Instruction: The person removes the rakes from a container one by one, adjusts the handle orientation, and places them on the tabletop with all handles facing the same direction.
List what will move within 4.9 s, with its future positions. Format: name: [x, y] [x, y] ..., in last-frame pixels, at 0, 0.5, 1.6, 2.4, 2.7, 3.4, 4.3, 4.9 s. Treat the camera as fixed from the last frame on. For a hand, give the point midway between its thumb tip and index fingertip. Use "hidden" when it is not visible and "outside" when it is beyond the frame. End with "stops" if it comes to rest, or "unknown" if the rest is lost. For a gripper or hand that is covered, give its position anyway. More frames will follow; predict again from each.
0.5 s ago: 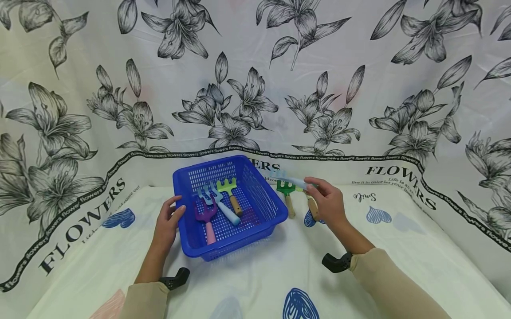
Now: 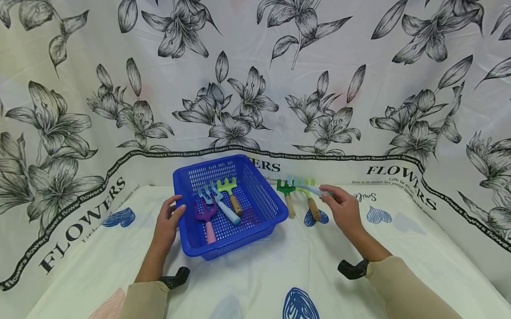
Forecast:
light blue toy rake: [310, 188] [323, 195] [337, 200] [338, 200] [338, 200] [335, 202] stops
right hand: [317, 191] [331, 198] [351, 210] [351, 213] [349, 214] [339, 221] [336, 225] [326, 211]

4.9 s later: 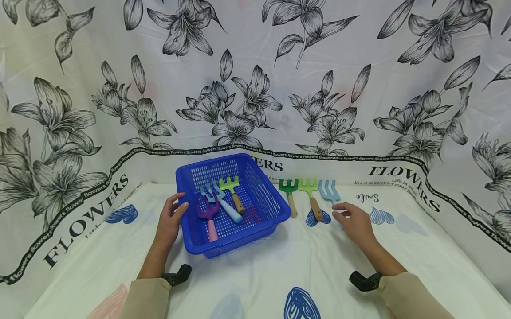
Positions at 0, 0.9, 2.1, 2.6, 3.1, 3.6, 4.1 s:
right hand: [329, 211] [283, 196] [241, 198] [234, 207] [232, 214] [232, 219] [231, 219]

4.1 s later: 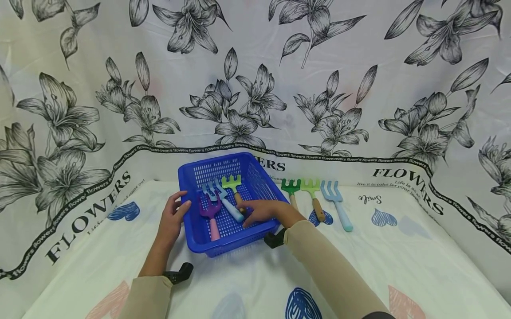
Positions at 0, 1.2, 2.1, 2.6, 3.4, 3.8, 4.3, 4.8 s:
lime green rake with wooden handle: [236, 193] [242, 201] [241, 203] [240, 201] [241, 205] [241, 203] [240, 202] [242, 195]
right hand: [233, 218] [233, 220] [232, 218] [234, 209] [235, 210] [233, 225] [234, 219] [238, 202]

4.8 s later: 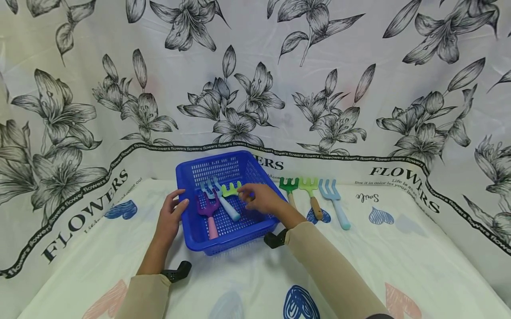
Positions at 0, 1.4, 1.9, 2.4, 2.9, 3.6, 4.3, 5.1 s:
lime green rake with wooden handle: [240, 193] [244, 179] [244, 172] [258, 164] [275, 167] [303, 180] [327, 188] [347, 193]
right hand: [236, 201] [247, 178] [254, 172] [271, 170] [288, 176] [316, 185] [338, 193] [357, 198]

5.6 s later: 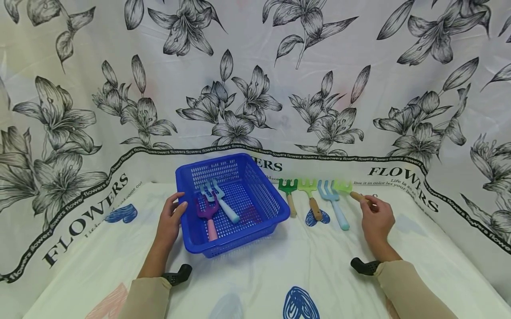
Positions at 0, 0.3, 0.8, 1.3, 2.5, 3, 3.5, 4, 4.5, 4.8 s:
right hand: [362, 198] [363, 200] [363, 207] [361, 215] [344, 192] [313, 185] [287, 183] [261, 186] [240, 188] [227, 189]

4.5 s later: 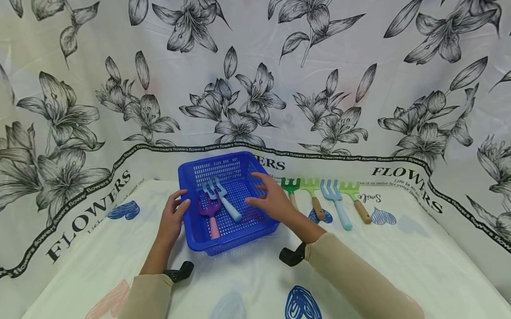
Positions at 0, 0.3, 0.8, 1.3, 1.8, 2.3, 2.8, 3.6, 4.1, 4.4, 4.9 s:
light blue toy rake: [223, 199] [223, 199] [223, 199] [223, 200] [226, 204] [227, 203] [228, 204] [231, 196] [232, 189] [237, 186] [238, 173]
right hand: [243, 187] [230, 187] [221, 202] [221, 219] [223, 223] [223, 227] [224, 225] [229, 205] [236, 190] [239, 184] [244, 174]

